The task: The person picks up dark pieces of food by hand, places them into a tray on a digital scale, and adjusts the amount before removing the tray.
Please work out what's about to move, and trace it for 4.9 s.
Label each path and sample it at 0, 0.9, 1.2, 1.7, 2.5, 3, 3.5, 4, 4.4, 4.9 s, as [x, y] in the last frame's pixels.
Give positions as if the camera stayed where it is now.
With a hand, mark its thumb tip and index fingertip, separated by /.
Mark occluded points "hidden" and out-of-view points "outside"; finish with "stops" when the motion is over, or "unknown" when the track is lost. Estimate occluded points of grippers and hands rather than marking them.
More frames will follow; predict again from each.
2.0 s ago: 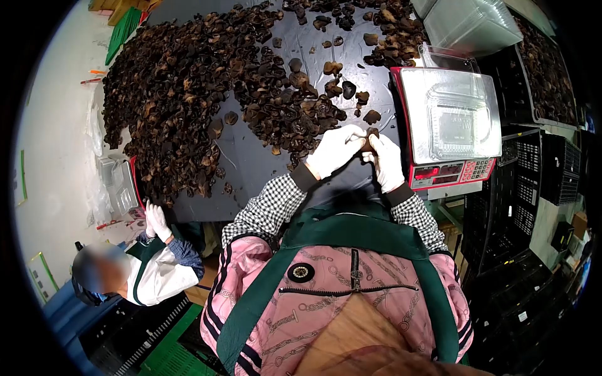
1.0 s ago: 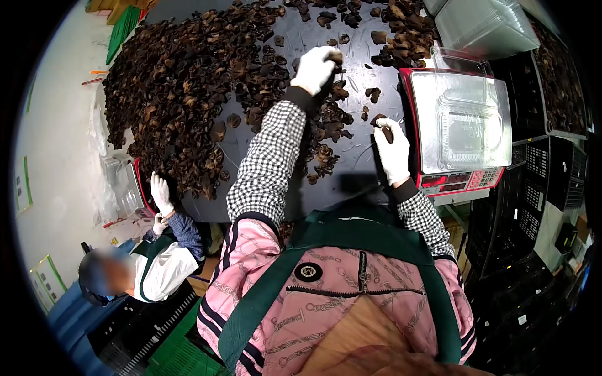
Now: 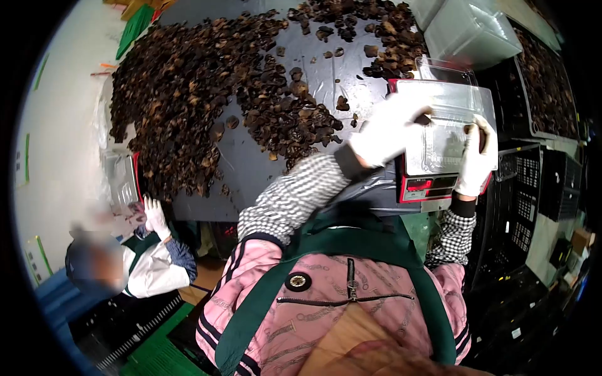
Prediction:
rounded brown mushroom piece: hidden [366, 127] [366, 127] [366, 127] [428, 143] [470, 158] hidden hidden hidden hidden
left hand: [419, 124]/[430, 104] [355, 170]/[361, 157] [343, 144]/[344, 138] [350, 157]/[350, 147] [366, 141]/[368, 138] [460, 172]/[470, 167] [430, 253]/[434, 252] [384, 214]/[383, 212] [388, 206]/[391, 199] [387, 202]/[386, 198]
right hand: [473, 127]/[476, 117] [483, 158]/[495, 145] [479, 200]/[473, 196] [423, 212]/[420, 206] [434, 229]/[431, 227] [421, 267]/[420, 262] [403, 269]/[403, 267] [402, 261]/[408, 258] [418, 240]/[420, 238] [424, 211]/[429, 209]

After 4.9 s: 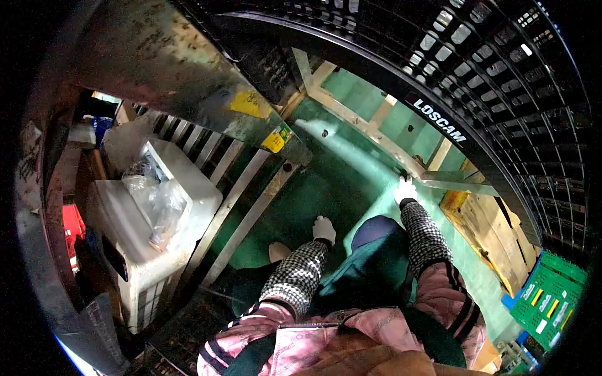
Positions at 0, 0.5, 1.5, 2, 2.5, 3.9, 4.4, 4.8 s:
small dark mushroom piece: [317, 216] [314, 215] outside hidden hidden hidden hidden hidden
small dark mushroom piece: [404, 176] [384, 187] hidden hidden hidden hidden hidden hidden
left hand: [331, 230]/[325, 227] [320, 223]/[315, 216] outside unknown
right hand: [396, 188]/[401, 177] [388, 186]/[387, 186] outside unknown

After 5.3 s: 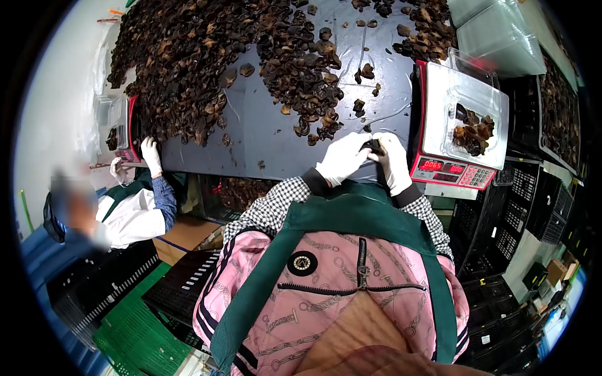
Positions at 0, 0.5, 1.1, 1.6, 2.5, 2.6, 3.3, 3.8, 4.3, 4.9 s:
small bunch of black mushroom pieces: [373, 146] [382, 142] [405, 146] [492, 125] hidden hidden hidden hidden hidden hidden
curled dark mushroom piece: [367, 71] [367, 71] [398, 68] hidden hidden hidden hidden hidden hidden hidden
handful of brown mushroom pieces: hidden hidden hidden hidden [333, 53] [337, 54] [389, 122] [378, 127] [377, 130] [452, 145]
dark brown mushroom piece: hidden hidden hidden hidden hidden hidden hidden hidden [318, 41] [382, 48]
left hand: [368, 151]/[370, 137] [375, 120]/[379, 112] [400, 76]/[403, 63] [383, 66]/[388, 58] [333, 30]/[332, 26] [337, 44]/[335, 40] [384, 112]/[389, 98] [375, 98]/[376, 97] [316, 40]/[315, 33] [381, 54]/[389, 44]
right hand: [384, 136]/[376, 133] [390, 119]/[375, 120] [411, 122]/[405, 118] [492, 123]/[500, 114] [395, 97]/[381, 103] [395, 99]/[380, 105] [397, 103]/[378, 96] [384, 104]/[372, 98] [382, 107]/[372, 112] [465, 132]/[463, 123]

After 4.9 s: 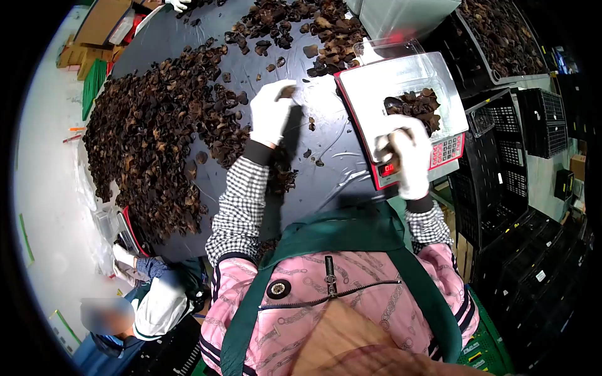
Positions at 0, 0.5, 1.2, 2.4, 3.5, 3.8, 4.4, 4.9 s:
dark brown mushroom piece: [287, 91] [411, 102] hidden hidden hidden hidden hidden hidden
brown wood ear mushroom piece: hidden hidden hidden [302, 166] [303, 162] [315, 166] [312, 143] [410, 144]
flat brown mushroom piece: hidden hidden hidden hidden hidden [271, 118] [301, 126] [321, 110]
left hand: [290, 97]/[292, 84] [403, 127]/[413, 98] [250, 179]/[250, 177] [244, 134]/[243, 122] [266, 137]/[267, 128] [270, 120]/[265, 118] [295, 126]/[295, 120] [323, 115]/[324, 106]
right hand: [394, 132]/[389, 124] [442, 98]/[446, 78] [415, 128]/[408, 110] [317, 96]/[310, 88] [307, 175]/[298, 164] [315, 173]/[315, 161] [315, 147]/[314, 142] [405, 144]/[409, 128]

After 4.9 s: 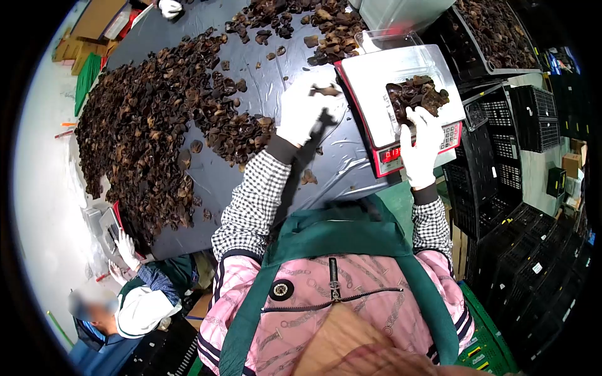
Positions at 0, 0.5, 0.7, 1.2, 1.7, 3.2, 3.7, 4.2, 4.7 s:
flat brown mushroom piece: [325, 91] [406, 89] hidden hidden hidden hidden hidden hidden hidden
left hand: [328, 96]/[329, 87] [406, 91]/[405, 72] [404, 89]/[396, 73] [389, 100]/[389, 83] [281, 182]/[278, 178] [411, 107]/[416, 95] [385, 66]/[380, 58] [368, 34]/[356, 35] [258, 98]/[251, 90]
right hand: [407, 127]/[411, 111] [444, 131]/[452, 115] [448, 121]/[456, 108] [452, 114]/[459, 103] [423, 145]/[419, 136] [451, 120]/[451, 107] [467, 120]/[471, 107] [455, 116]/[450, 111] [474, 131]/[469, 121]

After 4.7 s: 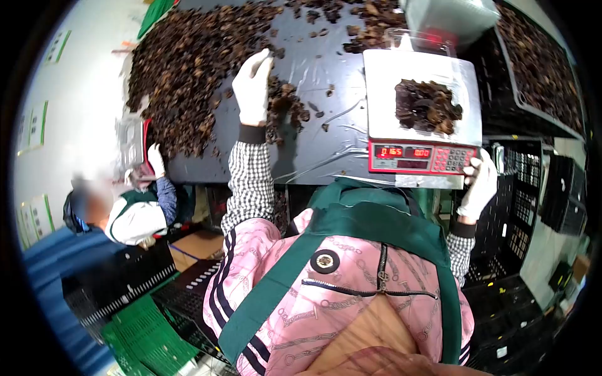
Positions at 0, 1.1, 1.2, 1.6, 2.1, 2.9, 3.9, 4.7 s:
left hand: [269, 59]/[267, 53] [298, 107]/[300, 103] [302, 99]/[303, 96] [408, 119]/[419, 109] [409, 117]/[410, 110] [298, 195]/[297, 189] [379, 120]/[384, 111] [287, 88]/[287, 82]
right hand: [484, 161]/[482, 150] [407, 160]/[401, 147] [418, 162]/[412, 150] [459, 150]/[461, 137] [453, 119]/[456, 116] [381, 148]/[374, 145] [380, 175]/[376, 169] [454, 141]/[456, 128]

